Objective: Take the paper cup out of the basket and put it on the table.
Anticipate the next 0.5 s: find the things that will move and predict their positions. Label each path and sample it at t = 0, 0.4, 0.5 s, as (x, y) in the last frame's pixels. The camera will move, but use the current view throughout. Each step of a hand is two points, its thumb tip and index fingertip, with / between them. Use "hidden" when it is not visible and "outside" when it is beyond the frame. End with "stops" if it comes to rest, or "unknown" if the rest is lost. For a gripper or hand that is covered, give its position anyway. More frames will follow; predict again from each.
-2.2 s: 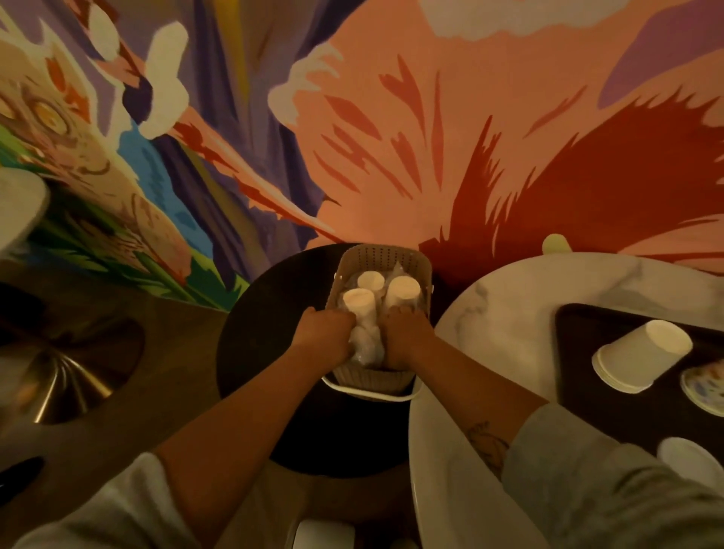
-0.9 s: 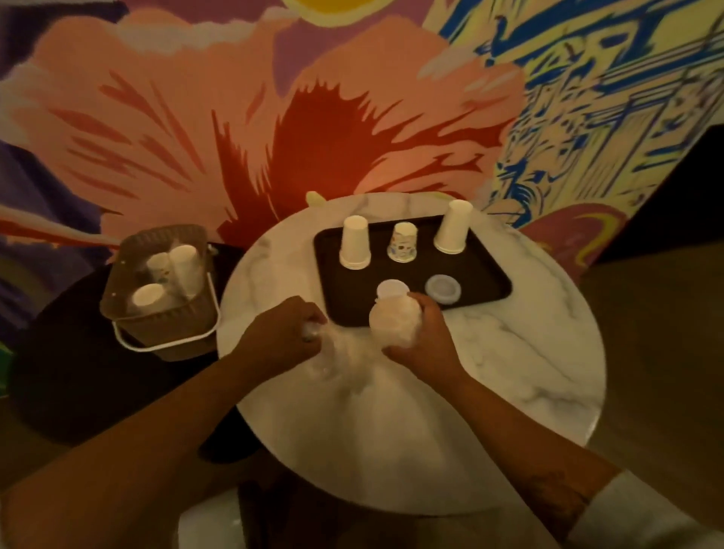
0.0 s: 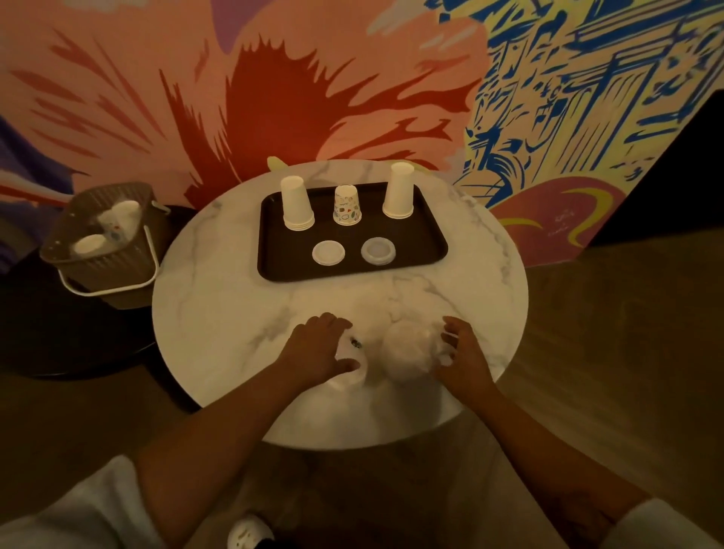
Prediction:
left hand: (360, 359)/(351, 318) (295, 294)/(290, 282) (266, 280)/(263, 272)
right hand: (416, 359)/(436, 313) (409, 276)/(404, 250) (368, 257)/(362, 234)

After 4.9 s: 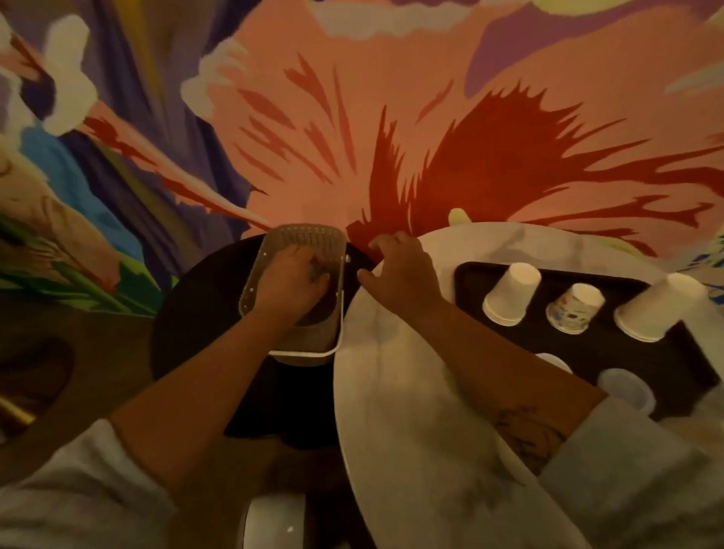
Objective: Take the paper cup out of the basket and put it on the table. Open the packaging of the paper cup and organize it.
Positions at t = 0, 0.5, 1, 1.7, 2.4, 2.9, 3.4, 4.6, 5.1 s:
stack of patterned paper cups: (318, 272) (297, 267) (294, 274) (328, 233) outside outside outside outside outside
clear plastic sleeve of patterned cups: hidden hidden hidden (322, 233) outside outside outside outside outside
left hand: (325, 270)/(320, 263) (287, 274)/(287, 260) (286, 272)/(289, 262) (298, 246)/(290, 233) (708, 349)/(679, 311) outside outside outside outside
right hand: (359, 264)/(372, 243) (302, 273)/(302, 247) (291, 274)/(292, 251) (325, 230)/(345, 193) outside outside outside outside outside

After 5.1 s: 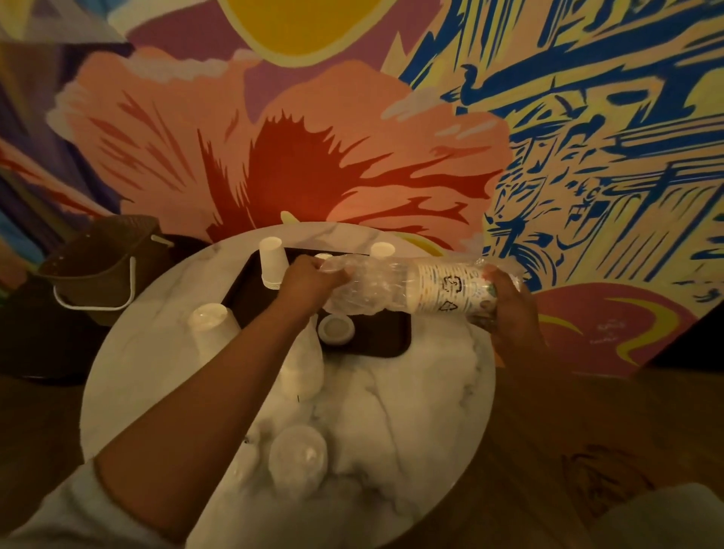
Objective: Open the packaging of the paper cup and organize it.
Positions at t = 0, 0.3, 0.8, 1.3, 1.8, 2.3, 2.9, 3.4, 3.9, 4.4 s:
stack of patterned paper cups: (455, 289) (467, 291) (474, 277) (375, 347) (366, 341) (366, 335) (365, 355) (365, 366) (376, 376) (362, 371)
clear plastic sleeve of patterned cups: (416, 286) (421, 282) (431, 295) (378, 337) (369, 324) (371, 310) (374, 311) (373, 311) (375, 324) (384, 301)
left hand: (353, 267)/(336, 268) (344, 254)/(325, 201) (351, 277)/(346, 255) (396, 301)/(381, 281) (350, 281)/(347, 288) (375, 294)/(347, 264) (371, 296)/(355, 275) (366, 319)/(357, 302) (367, 347)/(355, 327) (378, 333)/(359, 309)
right hand: (486, 268)/(482, 273) (498, 271)/(494, 278) (490, 246)/(512, 234) (370, 319)/(375, 278) (351, 299)/(368, 253) (379, 279)/(379, 277) (372, 318)/(375, 309) (371, 320)/(380, 302) (378, 330)/(378, 322) (372, 353)/(375, 336)

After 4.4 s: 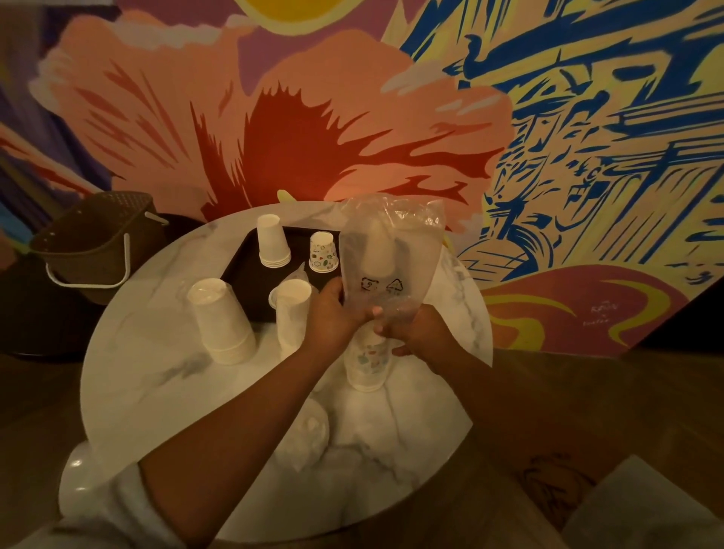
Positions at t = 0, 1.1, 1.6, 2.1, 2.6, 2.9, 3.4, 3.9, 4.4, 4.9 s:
stack of narrow white paper cups: (294, 315) (294, 315) (294, 315) (294, 315) (294, 315) (273, 324) (288, 310) (357, 245) (345, 247) (419, 243)
clear plastic sleeve of patterned cups: (385, 277) (226, 187) (178, 252) (189, 290) (190, 277) stops
clear plastic sleeve of white cups: (294, 311) (294, 311) (294, 311) (294, 311) (294, 311) (277, 322) (292, 311) (364, 246) (355, 250) (379, 239)
left hand: (379, 307)/(360, 283) (166, 179)/(169, 184) (137, 243)/(140, 231) (167, 298)/(164, 285) (213, 223)/(217, 214) (273, 270)/(281, 254) (279, 283)/(290, 272) (310, 258)/(322, 243) (295, 259)/(305, 257) (257, 245)/(237, 229)
right hand: (373, 327)/(377, 311) (243, 196)/(261, 174) (182, 233)/(196, 209) (167, 269)/(182, 271) (234, 228)/(253, 218) (257, 300)/(296, 244) (279, 285)/(315, 260) (395, 214)/(435, 223) (353, 222)/(397, 241) (421, 206)/(468, 241)

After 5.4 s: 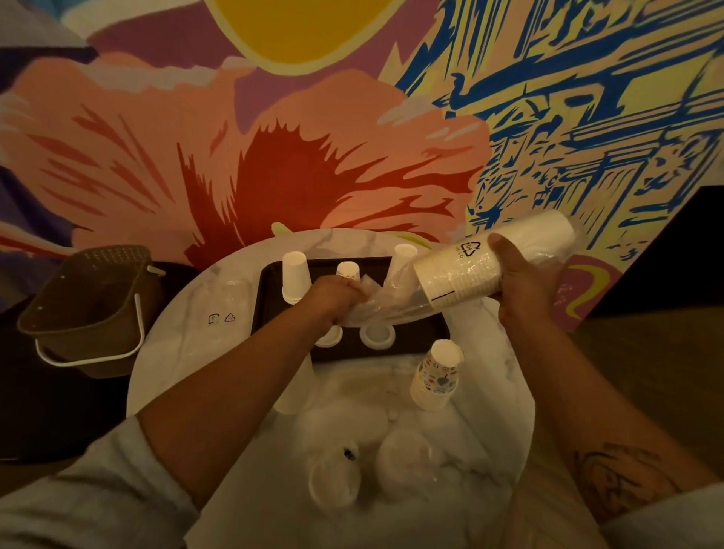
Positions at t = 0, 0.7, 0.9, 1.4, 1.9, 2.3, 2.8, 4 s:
stack of narrow white paper cups: (492, 260) (379, 332) (371, 347) (364, 363) stops
clear plastic sleeve of white cups: (466, 269) (376, 332) (366, 341) (359, 312) (376, 311) (383, 299) (379, 245) (172, 314)
left hand: (369, 292)/(361, 291) (404, 278)/(389, 242) (389, 290)/(366, 257) (373, 269)/(360, 238) (377, 311)/(368, 301) (390, 317)/(370, 284) (374, 262)/(357, 250) (183, 309)/(167, 304)
right hand: (485, 237)/(539, 235) (361, 312)/(408, 253) (345, 310)/(389, 266) (381, 261)/(380, 266) (362, 334)/(403, 278) (384, 311)/(384, 313) (390, 269)/(396, 270) (229, 308)/(242, 300)

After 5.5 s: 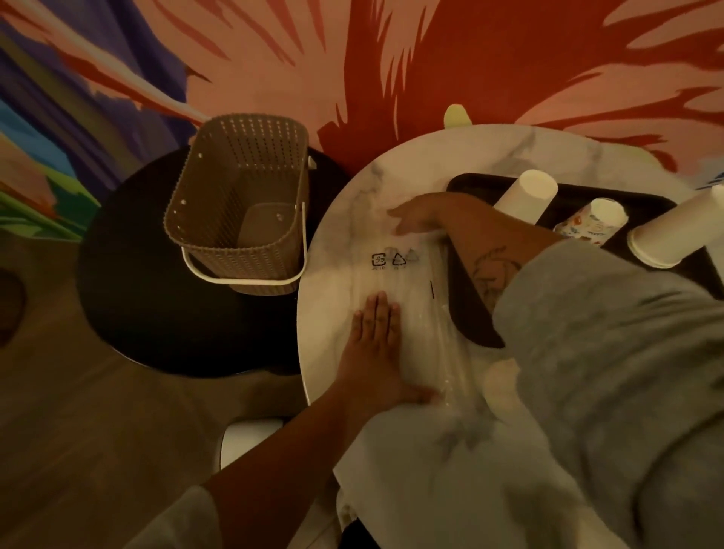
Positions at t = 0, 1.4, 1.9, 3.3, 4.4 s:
wrapped stack of wide white paper cups: (506, 391) (644, 275) outside outside (592, 389)
clear plastic sleeve of white cups: (398, 297) (672, 459) stops
left hand: (442, 391)/(391, 298) (584, 270)/(624, 262) outside (572, 236)/(632, 253) (666, 314)/(630, 313)
right hand: (393, 229)/(389, 202) outside outside outside (660, 386)/(670, 297)

